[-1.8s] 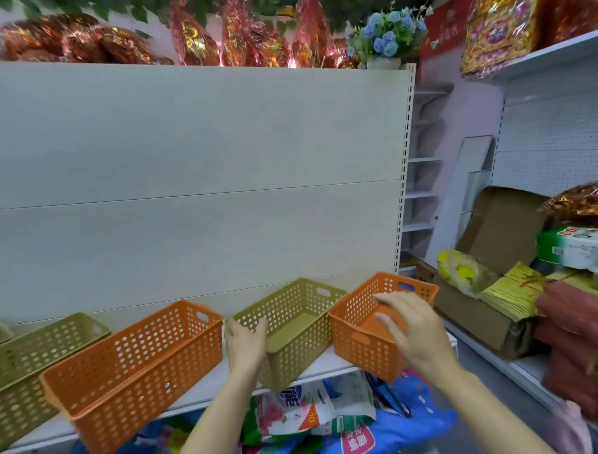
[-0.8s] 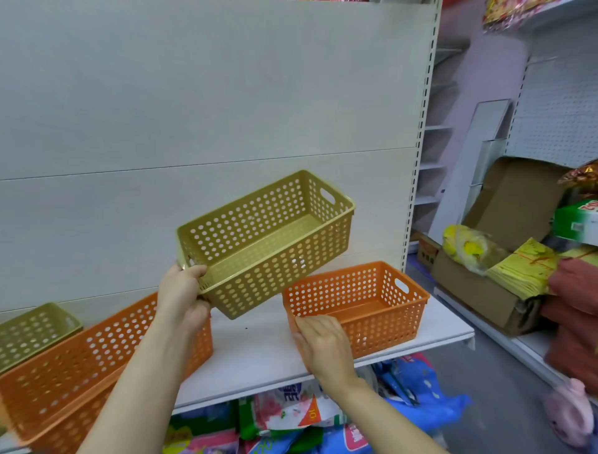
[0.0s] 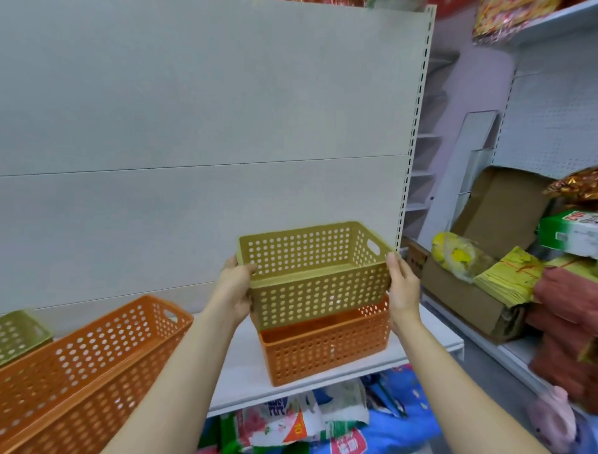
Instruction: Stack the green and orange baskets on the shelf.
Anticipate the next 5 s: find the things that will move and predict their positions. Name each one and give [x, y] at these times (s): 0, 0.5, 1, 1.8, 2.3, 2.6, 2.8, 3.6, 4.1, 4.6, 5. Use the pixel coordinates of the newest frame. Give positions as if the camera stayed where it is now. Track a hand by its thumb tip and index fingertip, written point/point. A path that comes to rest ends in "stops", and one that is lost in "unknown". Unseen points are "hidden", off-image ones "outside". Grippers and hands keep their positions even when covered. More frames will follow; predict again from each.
orange perforated plastic basket: [325, 344] [338, 346] [325, 324] [319, 328] stops
green perforated plastic basket: [316, 273] [326, 300] [321, 285] [313, 297] stops
orange perforated plastic basket: [84, 379] [84, 379] [84, 379] [84, 379] [94, 385] [111, 378] [112, 361] [139, 318] [278, 234] [310, 249] [306, 278]
green perforated plastic basket: [21, 335] [21, 335] [21, 335] [21, 335] [21, 335] [21, 335] [21, 335] outside [13, 267] [112, 202] [246, 200]
left hand: [256, 269]/[259, 254] [288, 324]/[271, 304] [278, 301]/[266, 285] [144, 352]/[103, 330] outside outside outside outside unknown
right hand: [391, 251]/[381, 252] [388, 297]/[390, 290] [375, 290]/[378, 285] [265, 316]/[276, 291] [162, 336]/[186, 307] [190, 344]/[195, 313] [196, 338]/[207, 312] [216, 313]/[227, 285] [364, 241]/[370, 220] [389, 237]/[390, 225] [375, 259]/[365, 264]

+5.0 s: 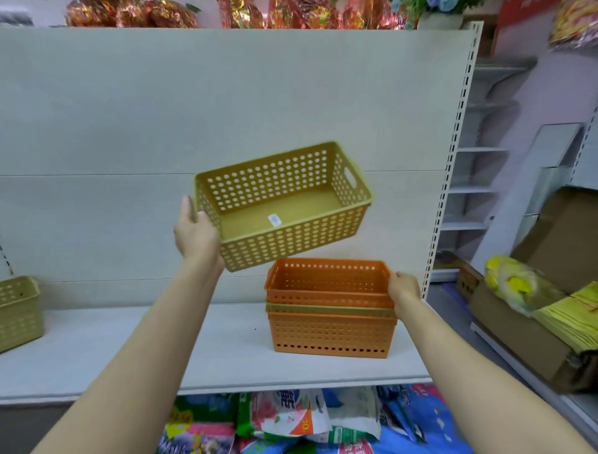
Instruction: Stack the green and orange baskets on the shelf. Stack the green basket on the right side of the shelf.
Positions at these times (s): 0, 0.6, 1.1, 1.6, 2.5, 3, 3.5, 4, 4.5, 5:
orange perforated plastic basket: [330, 284] [330, 300] stops
green perforated plastic basket: [280, 206] [333, 261] [332, 272] [329, 282] stops
green perforated plastic basket: [19, 314] [19, 314] [19, 314] [19, 314] [19, 314] [19, 314] [11, 335] [7, 301] outside [16, 313]
left hand: [200, 214]/[184, 201] [288, 246]/[286, 243] [295, 281]/[288, 270] [262, 296]/[243, 267] outside outside outside outside outside outside
right hand: [395, 272]/[386, 277] [402, 254]/[397, 253] [399, 268]/[384, 271] [349, 277]/[358, 260] outside/[24, 347] outside outside/[11, 289] outside/[14, 261] outside [23, 308]/[29, 282]

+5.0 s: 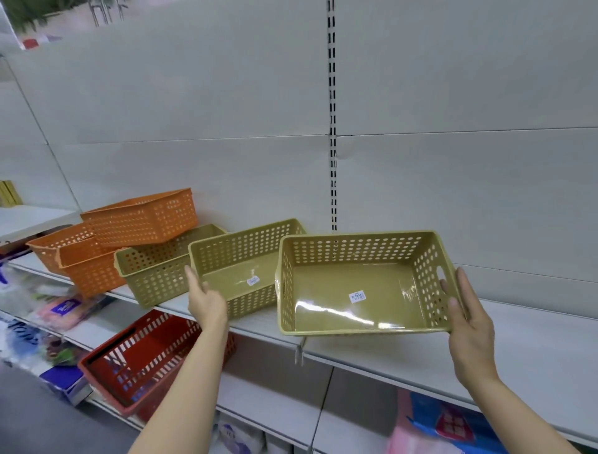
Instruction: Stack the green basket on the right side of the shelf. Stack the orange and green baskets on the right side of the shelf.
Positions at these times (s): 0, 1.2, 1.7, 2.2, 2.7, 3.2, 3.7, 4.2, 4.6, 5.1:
green perforated plastic basket: [364, 283] outside outside outside outside outside outside outside outside hidden
green perforated plastic basket: [243, 267] [517, 258] outside outside outside outside outside outside outside hidden
left hand: [204, 286]/[186, 267] [478, 286]/[439, 250] unknown
right hand: [450, 296]/[459, 267] outside unknown

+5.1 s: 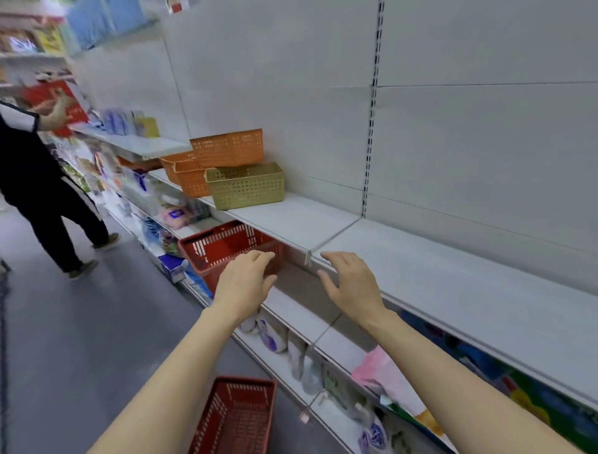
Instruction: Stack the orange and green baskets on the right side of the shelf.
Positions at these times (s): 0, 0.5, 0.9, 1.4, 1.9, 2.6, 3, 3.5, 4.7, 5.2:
green perforated plastic basket: [246, 185] [246, 185] [246, 185] [249, 196] [248, 196] [253, 195] [275, 218] [332, 276] outside outside
orange perforated plastic basket: [228, 149] [228, 149] [228, 149] [224, 144] [228, 151] [247, 137] [274, 154] [346, 197] hidden hidden
left hand: [275, 274]/[273, 251] [237, 216]/[233, 204] [217, 179]/[213, 174] [211, 179]/[210, 178] [211, 182]/[205, 173] [215, 191]/[205, 174] [227, 212]/[215, 187] [267, 252]/[259, 222] outside unknown
right hand: [323, 272]/[324, 260] [284, 211]/[285, 203] [262, 178]/[265, 172] [237, 133]/[245, 129] [241, 141]/[260, 133] [288, 141]/[303, 135] [335, 162]/[347, 148] [458, 227]/[483, 207] unknown

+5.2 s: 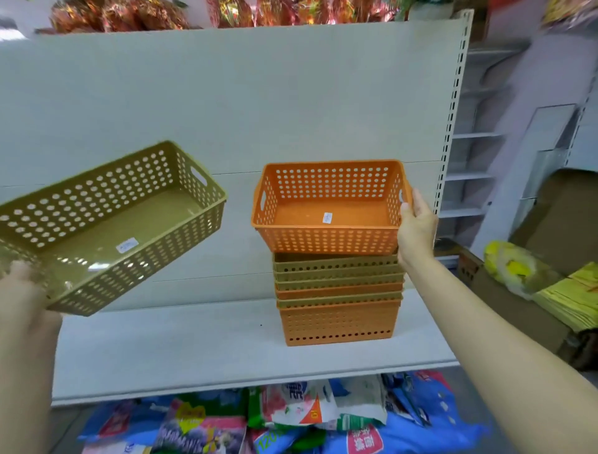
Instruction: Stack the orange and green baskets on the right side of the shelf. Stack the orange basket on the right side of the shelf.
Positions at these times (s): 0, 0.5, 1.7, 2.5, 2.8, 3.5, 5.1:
green perforated plastic basket: [197, 236] [219, 166] [335, 229] [338, 234] [338, 234] hidden hidden
orange perforated plastic basket: [310, 230] [337, 222] [341, 249] [341, 249] [341, 249] hidden hidden

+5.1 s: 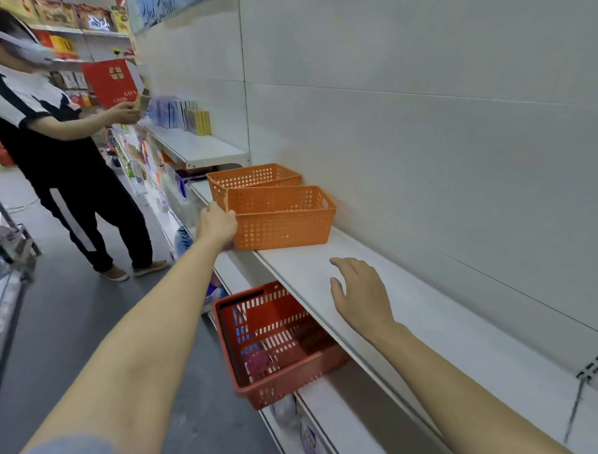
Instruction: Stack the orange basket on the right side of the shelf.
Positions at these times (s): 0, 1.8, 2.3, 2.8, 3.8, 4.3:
orange perforated plastic basket: [280, 217] hidden hidden hidden [251, 412] outside
orange perforated plastic basket: [250, 180] hidden hidden hidden [376, 236] outside

